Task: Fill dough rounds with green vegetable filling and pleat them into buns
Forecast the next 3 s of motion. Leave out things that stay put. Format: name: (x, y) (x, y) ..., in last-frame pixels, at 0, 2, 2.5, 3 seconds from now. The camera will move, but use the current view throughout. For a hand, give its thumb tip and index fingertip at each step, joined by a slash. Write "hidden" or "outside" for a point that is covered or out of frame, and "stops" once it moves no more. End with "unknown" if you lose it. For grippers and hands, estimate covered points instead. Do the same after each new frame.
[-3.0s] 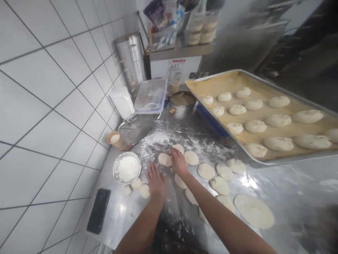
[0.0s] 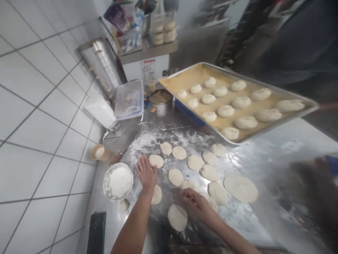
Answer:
wooden rolling pin: (190, 249) outside outside outside
right hand: (185, 194)/(180, 193) outside outside outside

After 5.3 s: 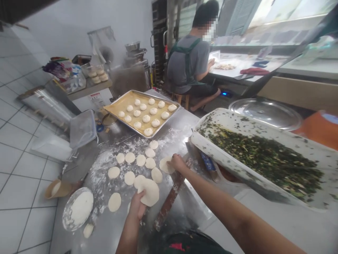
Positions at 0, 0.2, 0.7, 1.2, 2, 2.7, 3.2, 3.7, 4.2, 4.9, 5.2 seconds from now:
dough wrapper for a bun: (149, 192) (154, 188) (169, 182) (203, 188) (256, 176) (251, 154) (295, 149) (259, 147) (256, 151) (284, 151) (255, 146)
flat metal filling spatula: hidden hidden hidden hidden hidden (304, 171) (300, 146) (291, 154) (295, 173) (294, 154) (276, 159)
large flat dough wrapper: hidden (167, 166) (169, 164) (179, 165) (206, 170) stops
left hand: (146, 190)/(147, 184) (150, 185)/(151, 179) (167, 176)/(167, 173) (182, 172)/(193, 169) (240, 167)/(251, 157) (237, 146)/(250, 139) (278, 137)/(297, 133) (246, 139)/(256, 134) (243, 141)/(253, 137) (267, 140)/(281, 137) (245, 138)/(251, 132)

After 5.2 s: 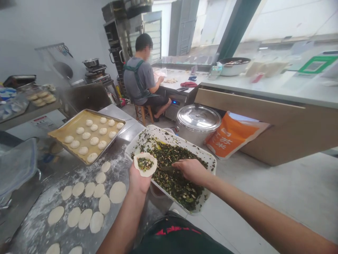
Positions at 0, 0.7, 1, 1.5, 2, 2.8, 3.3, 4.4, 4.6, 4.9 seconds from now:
dough wrapper for a bun: (145, 164) (147, 164) (162, 163) (159, 165) (158, 162) (158, 165) (158, 168) (172, 172) (174, 171) (178, 178)
flat metal filling spatula: (169, 168) (183, 167) (174, 161) (173, 165) (171, 162) hidden hidden hidden hidden hidden
left hand: (140, 157)/(143, 152) (141, 157)/(145, 152) (155, 155)/(161, 152) (154, 157)/(157, 154) (153, 155)/(156, 151) unknown
right hand: (182, 168)/(175, 168) (185, 167)/(182, 170) (185, 164)/(176, 160) (195, 173)/(177, 165) (190, 173)/(175, 165) (198, 181)/(186, 173) (217, 169)/(210, 170) (175, 160)/(174, 161) (175, 160)/(172, 157) (177, 166)/(173, 163)

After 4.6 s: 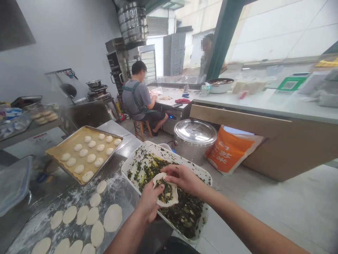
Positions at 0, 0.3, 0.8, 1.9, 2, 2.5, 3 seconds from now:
dough wrapper for a bun: (165, 190) (169, 197) (165, 188) (158, 184) (159, 185) (159, 182) (162, 184)
left hand: (166, 185)/(165, 178) (172, 193)/(171, 185) (167, 189)/(165, 177) (164, 186)/(162, 175) (164, 188)/(164, 177) (162, 182)/(162, 173) (165, 182)/(166, 176)
right hand: (166, 179)/(163, 175) (168, 185)/(164, 181) (168, 179)/(167, 181) (163, 178)/(159, 175) (164, 179)/(159, 176) (164, 176)/(163, 175) (166, 179)/(162, 176)

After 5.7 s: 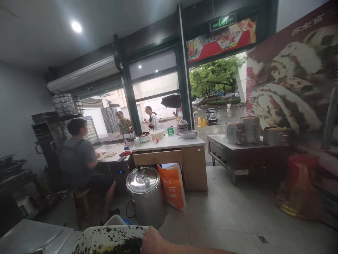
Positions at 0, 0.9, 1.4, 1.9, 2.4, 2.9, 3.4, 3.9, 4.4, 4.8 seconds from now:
flat metal filling spatula: hidden hidden outside outside outside outside (132, 232) (143, 236) (155, 240) (155, 240)
right hand: outside outside outside (118, 249)/outside outside (122, 250)/outside (138, 239)/(139, 245) outside outside outside

